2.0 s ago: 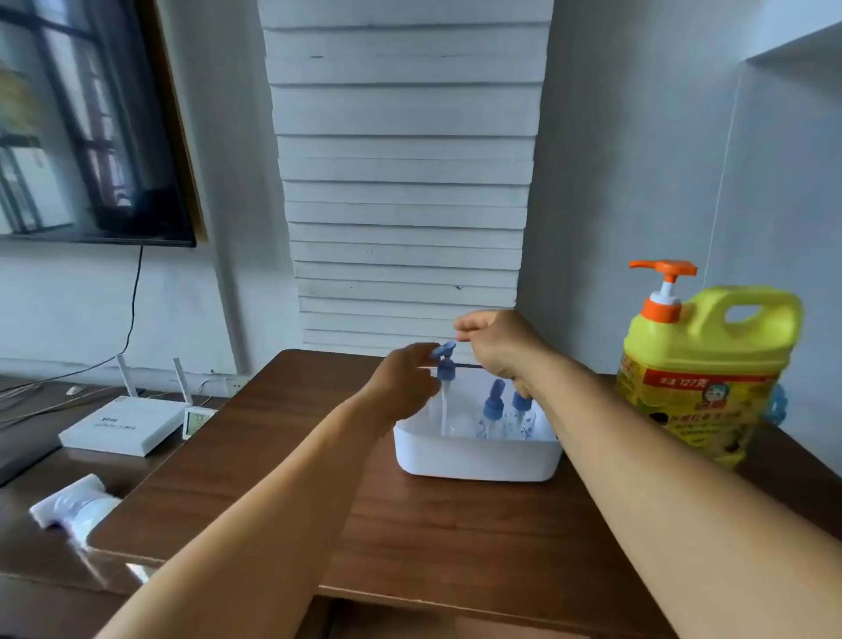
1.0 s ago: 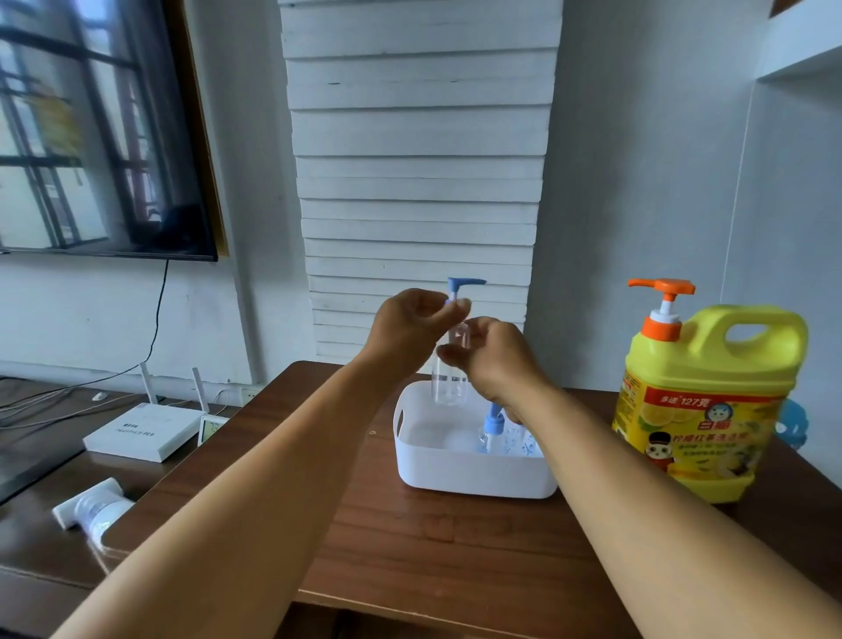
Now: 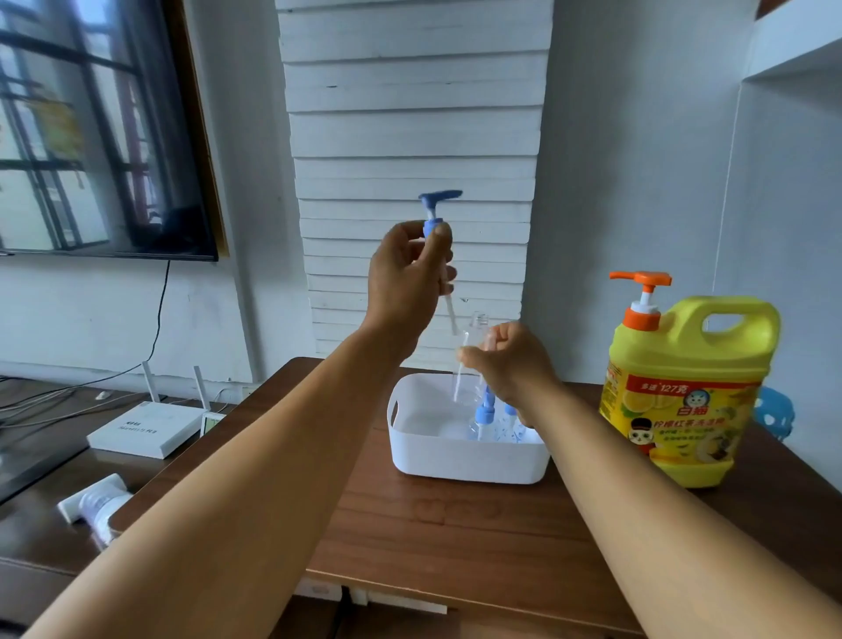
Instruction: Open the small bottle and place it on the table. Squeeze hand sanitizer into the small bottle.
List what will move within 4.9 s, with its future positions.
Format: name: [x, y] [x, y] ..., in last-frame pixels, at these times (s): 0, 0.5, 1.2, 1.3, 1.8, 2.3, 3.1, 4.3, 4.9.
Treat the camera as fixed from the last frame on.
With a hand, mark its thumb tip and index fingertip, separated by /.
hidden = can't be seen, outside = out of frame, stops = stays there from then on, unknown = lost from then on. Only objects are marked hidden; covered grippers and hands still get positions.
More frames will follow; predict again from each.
small clear plastic bottle: [472, 361] [523, 342] [519, 369] [514, 371] [533, 336] [579, 314] [581, 308] [586, 294] [587, 297]
blue pump head with dip tube: [433, 225] [480, 475] [476, 495] stops
left hand: [444, 225]/[443, 233] [481, 481]/[480, 469] [499, 447]/[489, 436] [507, 417]/[487, 392] [550, 335]/[533, 307] [596, 319]/[585, 291] [592, 315]/[587, 280] [596, 303]/[595, 265] [597, 305]/[597, 269]
right hand: [462, 348]/[492, 356] [526, 323]/[541, 314] [513, 349]/[534, 327] [507, 358]/[526, 334] [544, 297]/[546, 299] [659, 269]/[645, 293] [643, 284]/[639, 285] [642, 275]/[634, 280] [640, 279]/[631, 278]

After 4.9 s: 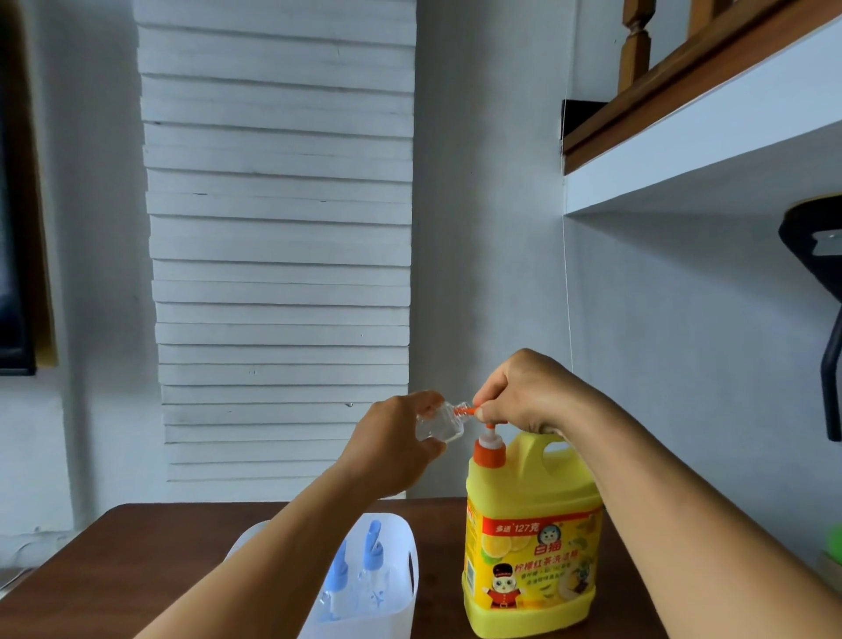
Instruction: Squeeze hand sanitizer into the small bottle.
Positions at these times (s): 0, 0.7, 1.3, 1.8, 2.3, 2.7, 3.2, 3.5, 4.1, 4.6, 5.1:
right hand: [477, 411]/[472, 407] [476, 424]/[473, 420] [476, 418]/[475, 414] [479, 423]/[476, 419] [478, 421]/[480, 413] [476, 425]/[480, 416] [476, 424]/[483, 413] [483, 410]/[487, 400] stops

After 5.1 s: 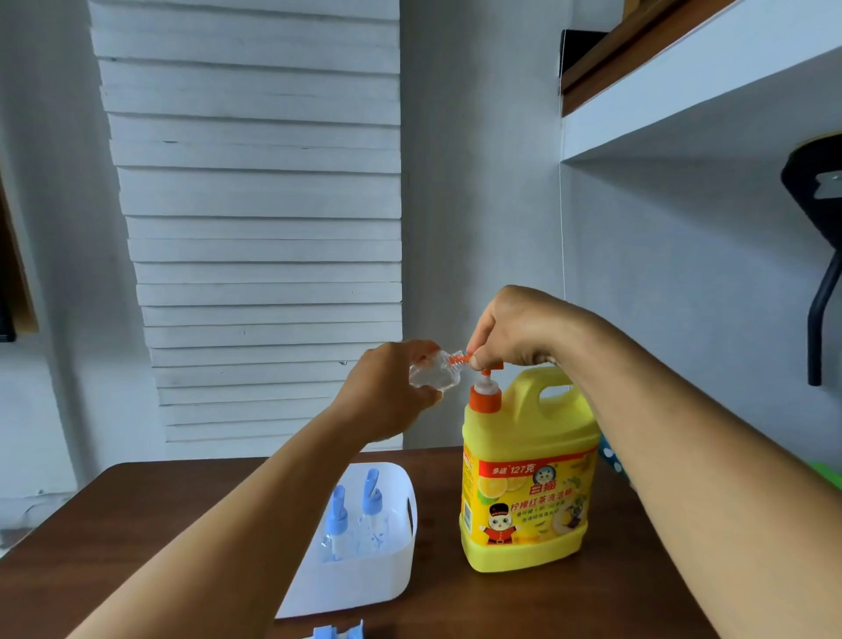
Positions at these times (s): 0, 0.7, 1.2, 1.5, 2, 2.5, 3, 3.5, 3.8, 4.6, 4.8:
right hand: [474, 359]/[479, 348] [474, 371]/[476, 362] [475, 369]/[477, 361] [476, 356]/[481, 348] [476, 357]/[479, 346] [471, 366]/[468, 364] [473, 373]/[472, 367] [469, 372]/[470, 368] [473, 357]/[476, 352] [468, 371]/[461, 366] [470, 376]/[463, 370]

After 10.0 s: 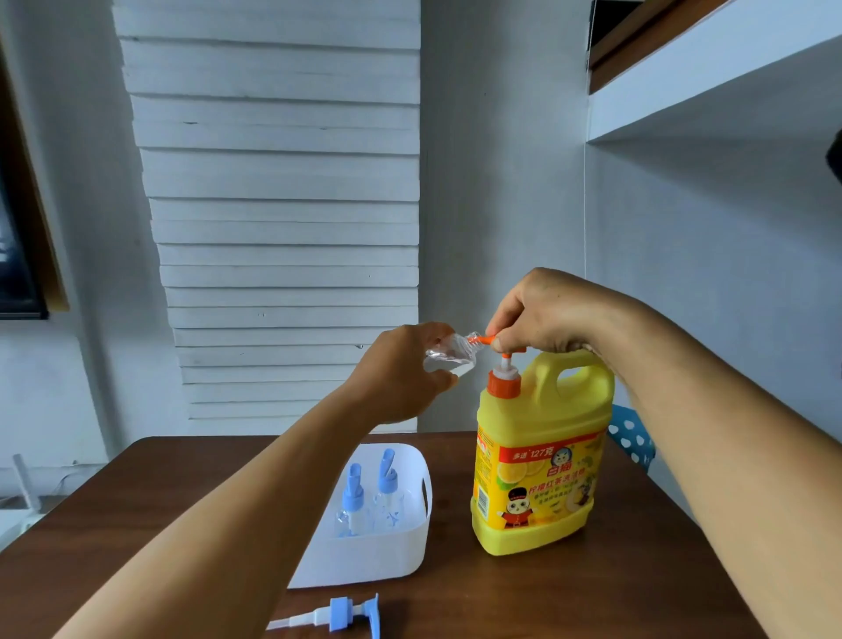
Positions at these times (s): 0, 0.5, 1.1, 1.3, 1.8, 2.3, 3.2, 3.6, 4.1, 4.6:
small clear plastic bottle: [449, 354] [448, 361] [448, 359] [447, 358] [450, 357] [449, 358] [445, 370] [447, 371] [457, 395] [435, 394]
left hand: [455, 373]/[456, 331] [456, 377]/[458, 339] [456, 374]/[457, 334] [458, 370]/[458, 333] [458, 370]/[460, 334] [458, 372]/[459, 335] [455, 381]/[456, 344] [461, 376]/[456, 351] [480, 391]/[453, 363] [453, 391]/[426, 364]
right hand: [489, 343]/[481, 339] [487, 348]/[481, 344] [487, 345]/[481, 342] [488, 344]/[482, 341] [491, 342]/[483, 340] [490, 343]/[481, 341] [487, 354]/[477, 347] [486, 330]/[474, 331] stops

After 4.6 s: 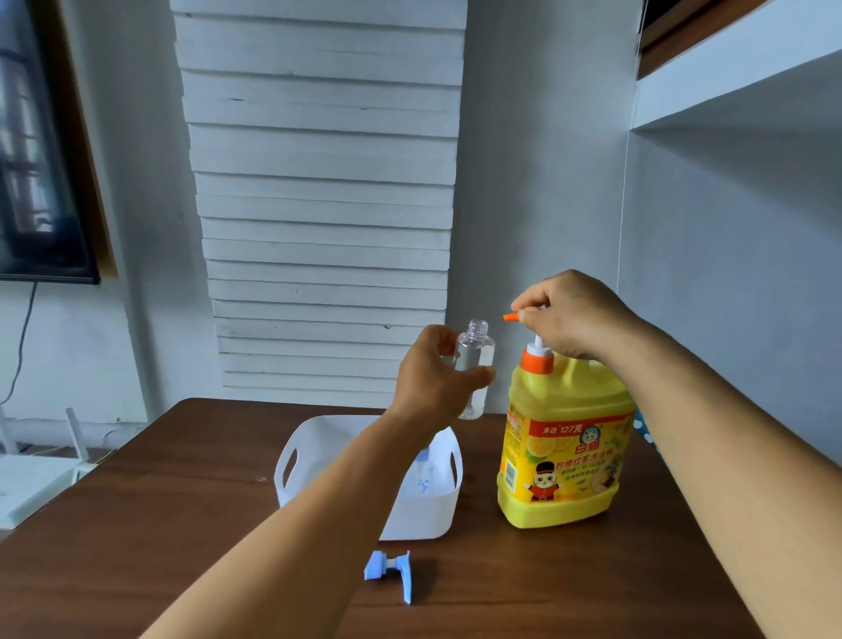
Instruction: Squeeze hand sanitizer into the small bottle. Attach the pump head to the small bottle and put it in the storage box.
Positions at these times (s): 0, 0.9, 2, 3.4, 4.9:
small clear plastic bottle: [474, 369] [295, 540] [286, 575] [286, 565] [288, 568]
blue pump head with dip tube: [379, 565] [379, 565] [337, 479] [311, 400] [291, 501]
left hand: [491, 368]/[465, 341] [323, 532]/[294, 487] [292, 491]/[277, 463] [324, 544]/[301, 499] [324, 547]/[307, 500]
right hand: [528, 308]/[523, 316] [353, 530]/[347, 514] [328, 483]/[323, 461] [326, 377]/[310, 377] [276, 510]/[282, 500]

